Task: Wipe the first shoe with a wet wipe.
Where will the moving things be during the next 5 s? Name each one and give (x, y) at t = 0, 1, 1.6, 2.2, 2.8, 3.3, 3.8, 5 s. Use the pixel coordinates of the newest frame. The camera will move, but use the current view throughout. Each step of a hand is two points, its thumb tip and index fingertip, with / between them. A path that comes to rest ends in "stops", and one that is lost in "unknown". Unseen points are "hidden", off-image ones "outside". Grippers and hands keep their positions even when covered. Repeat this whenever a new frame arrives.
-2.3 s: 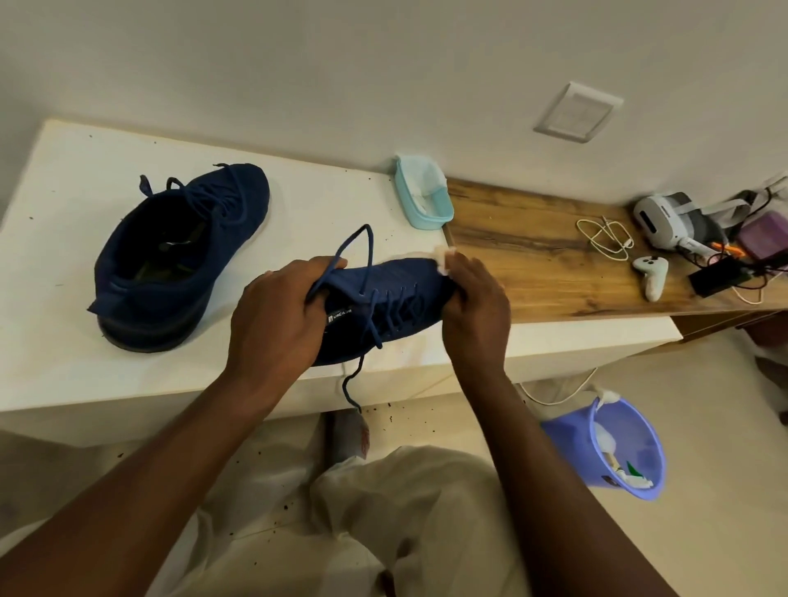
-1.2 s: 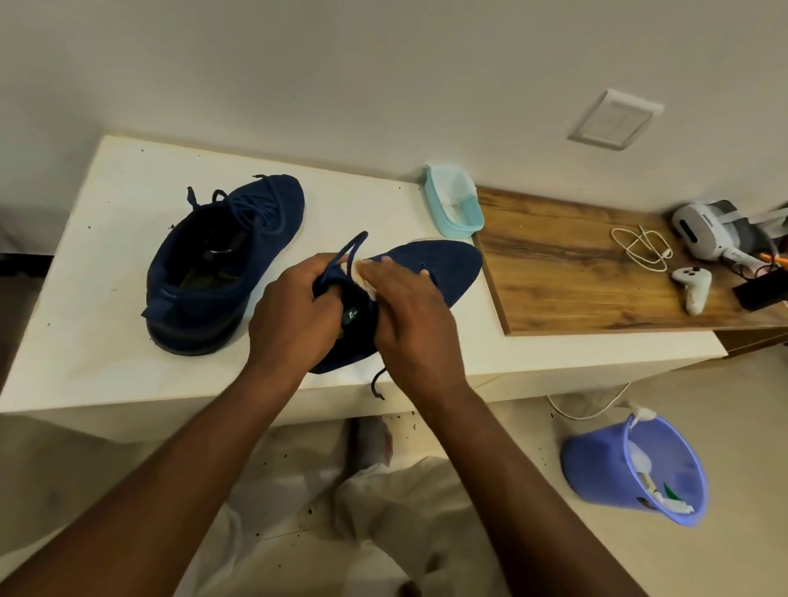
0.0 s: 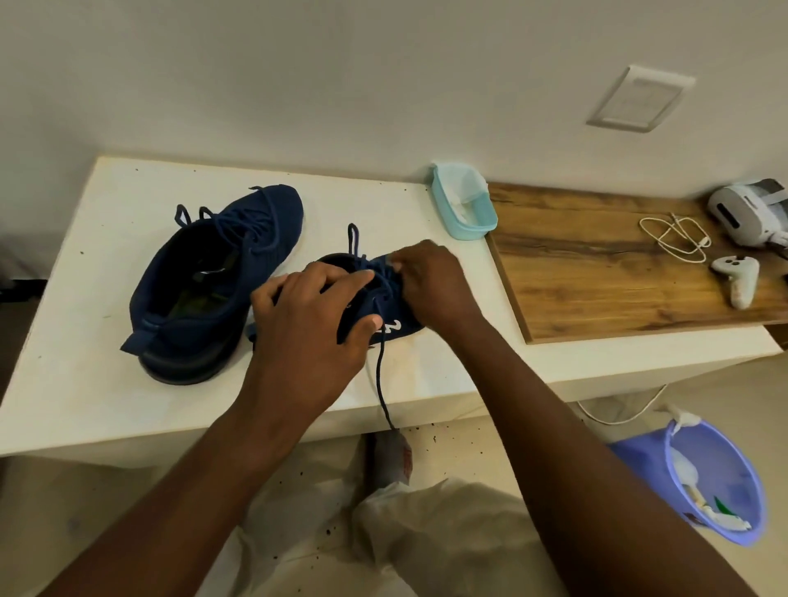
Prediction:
navy blue sneaker: (363, 299) (355, 297) (363, 302) (365, 306) (364, 297) (350, 311) (368, 306) (364, 303)
small crumpled stained wipe: (395, 263) (397, 297) (393, 295) (429, 303) (362, 329) (418, 311) (409, 286) (388, 312)
left hand: (372, 317)/(364, 275) (351, 301)/(360, 297) (349, 302)/(357, 296) (350, 302)/(358, 290) (353, 301)/(359, 284) (329, 352)/(333, 325) (365, 306)/(361, 288) (348, 306)/(359, 289)
right hand: (408, 266)/(391, 259) (396, 306)/(388, 297) (407, 307)/(398, 288) (442, 306)/(431, 306) (372, 343)/(360, 345) (421, 309)/(419, 303) (413, 287)/(414, 277) (393, 305)/(394, 303)

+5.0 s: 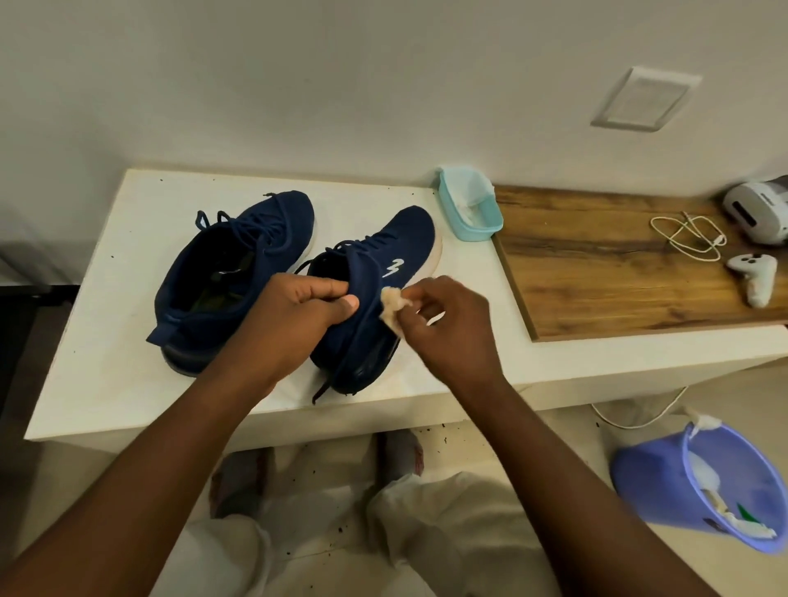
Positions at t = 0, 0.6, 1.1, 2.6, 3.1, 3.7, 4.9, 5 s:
navy blue sneaker: (369, 299) (383, 301) (381, 299) (361, 325) (361, 321) (365, 322) (354, 336) (353, 336)
small crumpled stained wipe: (393, 308) (427, 277) (402, 292) (397, 261) (395, 263) (411, 254) (417, 317) (427, 304)
left hand: (354, 302)/(365, 285) (383, 320)/(398, 302) (408, 337)/(394, 348) (360, 320)/(377, 303) (357, 317)/(375, 301) (359, 317)/(377, 300) (339, 297)/(354, 281) (340, 297)/(353, 281)
right hand: (397, 301)/(398, 299) (425, 278)/(427, 279) (407, 294)/(396, 280) (412, 270)/(392, 258) (408, 260)/(398, 254) (427, 264)/(415, 248) (421, 316)/(417, 312) (430, 301)/(427, 298)

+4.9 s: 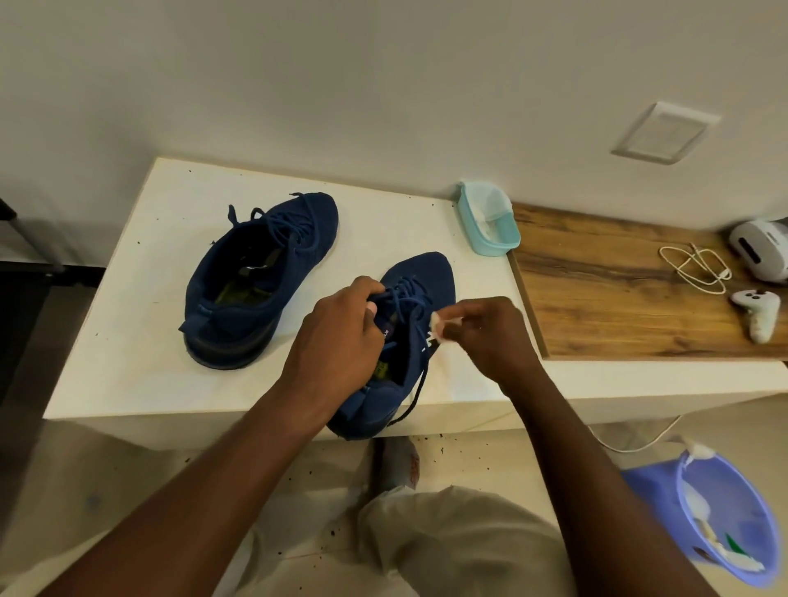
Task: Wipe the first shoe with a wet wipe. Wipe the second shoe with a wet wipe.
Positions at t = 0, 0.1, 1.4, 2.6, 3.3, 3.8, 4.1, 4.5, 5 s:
navy blue sneaker: (396, 342) (397, 342) (413, 339) (440, 330) stops
small crumpled stained wipe: (436, 326) (445, 314) (453, 338) (481, 312) (566, 274) hidden hidden hidden (570, 298)
white wet wipe: hidden hidden hidden hidden hidden hidden hidden (487, 199) (515, 194)
left hand: (366, 301)/(380, 286) (366, 301)/(379, 287) (388, 304)/(397, 299) (433, 301)/(426, 271) (549, 295)/(557, 246) (526, 255)/(528, 204) (464, 215)/(463, 171) (453, 221)/(449, 188) (469, 214)/(460, 190)
right hand: (440, 326)/(436, 321) (449, 311)/(445, 308) (453, 339)/(456, 335) (485, 302)/(483, 298) (582, 281)/(578, 268) (563, 241)/(558, 230) (526, 212)/(516, 203) (509, 215)/(501, 206) (548, 178)/(538, 173)

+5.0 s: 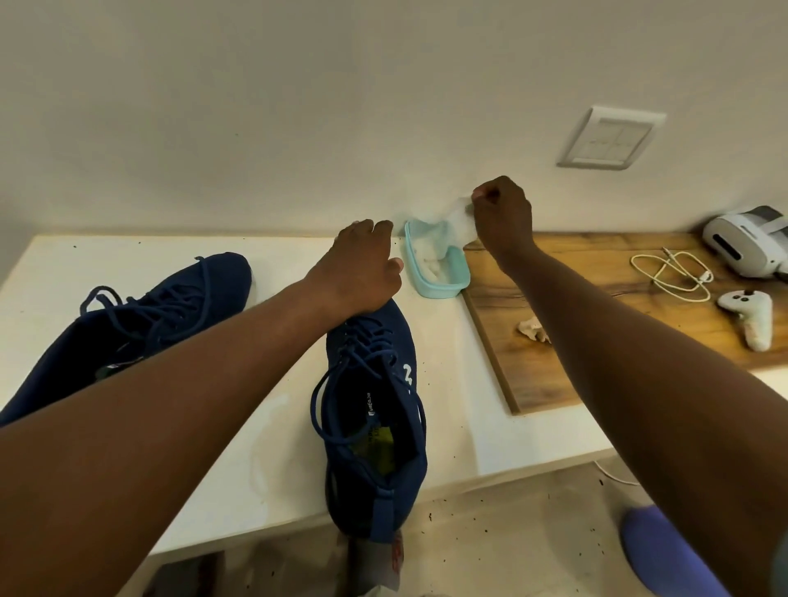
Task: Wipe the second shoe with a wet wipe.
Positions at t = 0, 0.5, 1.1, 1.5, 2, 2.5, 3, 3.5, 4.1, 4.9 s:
navy blue sneaker: (135, 326) (135, 326) (135, 326) (135, 326) (135, 326) (135, 326) (135, 326) (149, 373) (165, 459) (84, 503)
white wet wipe: (456, 224) (488, 201) (521, 339) outside hidden (197, 586) (348, 404) (269, 395) (309, 326) (184, 393)
left hand: (395, 258)/(385, 230) (441, 227)/(415, 173) (442, 371)/(443, 344) (81, 396)/(309, 381) unknown
right hand: (488, 202)/(477, 198) (517, 118)/(502, 118) (512, 116)/(458, 115) unknown

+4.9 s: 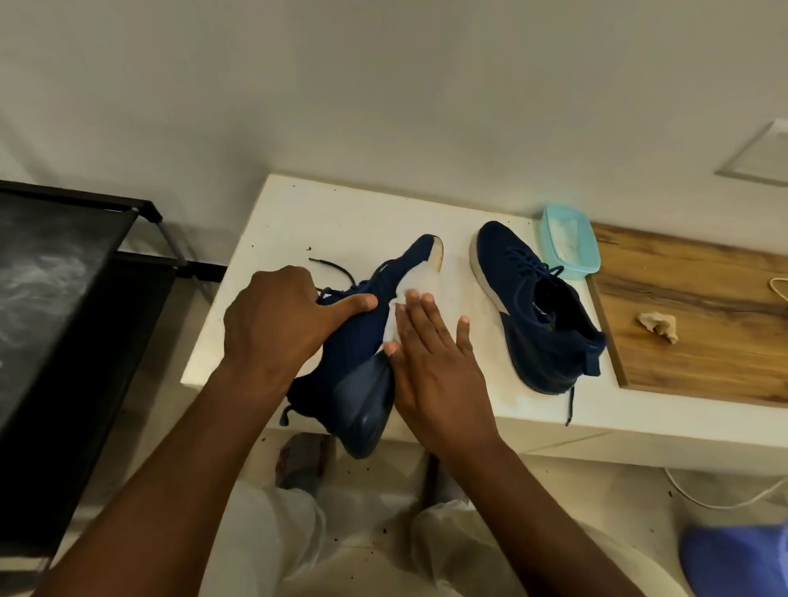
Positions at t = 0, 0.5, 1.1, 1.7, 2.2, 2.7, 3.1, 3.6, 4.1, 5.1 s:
white wet wipe: (412, 295) (404, 283) (418, 309) (424, 291) (419, 274) (431, 290) (396, 290) (413, 269) (466, 261) (426, 234)
left hand: (375, 292)/(309, 311) (386, 288)/(393, 268) (387, 279)/(398, 254) (401, 260)/(409, 250) (355, 234)/(368, 238) (396, 281)/(392, 266) (388, 263)/(389, 252) (372, 219)/(416, 218) (393, 271)/(397, 258) (405, 286)/(400, 254)
right hand: (396, 344)/(402, 299) (404, 302)/(413, 265) (378, 319)/(412, 290) (447, 267)/(432, 265) (467, 250)/(459, 274) (456, 265)/(473, 251) (439, 267)/(419, 256) (401, 269)/(407, 253) (481, 229)/(476, 233) (448, 236)/(433, 232)

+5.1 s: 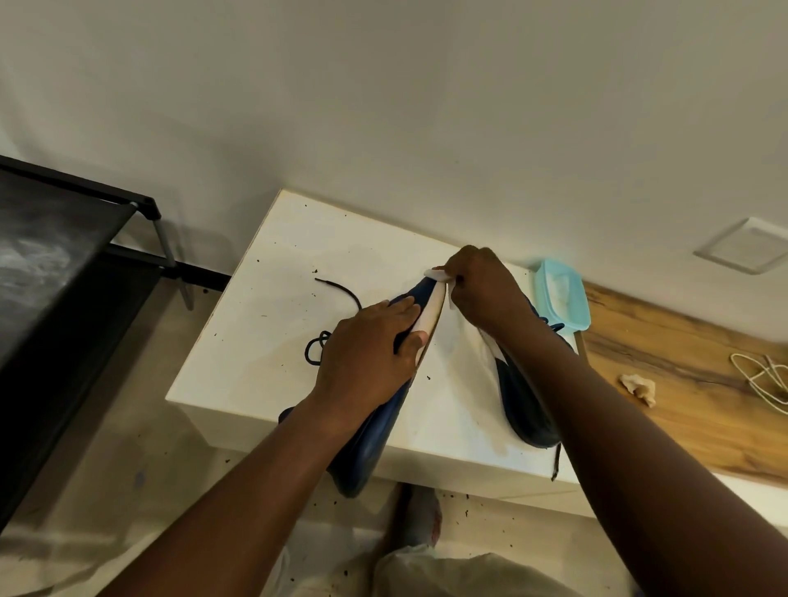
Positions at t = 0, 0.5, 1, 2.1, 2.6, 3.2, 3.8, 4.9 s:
navy blue sneaker: (384, 394) (383, 396) (380, 399) (398, 396) (417, 400) (422, 404) (426, 404) (423, 413)
white wet wipe: (438, 276) (437, 271) (430, 272) (497, 307) (506, 322) (477, 294) (475, 303) (452, 387)
left hand: (420, 327)/(416, 294) (423, 329)/(419, 296) (420, 330)/(415, 303) (453, 360)/(454, 319) (451, 369)/(460, 316) (458, 383)/(468, 325) (459, 380)/(464, 324) (438, 351)/(449, 320)
right hand: (460, 281)/(445, 274) (440, 266)/(438, 267) (431, 267)/(432, 267) (525, 292)/(516, 270) (536, 312)/(532, 300) (489, 290)/(476, 283) (491, 303)/(473, 293) (459, 383)/(449, 373)

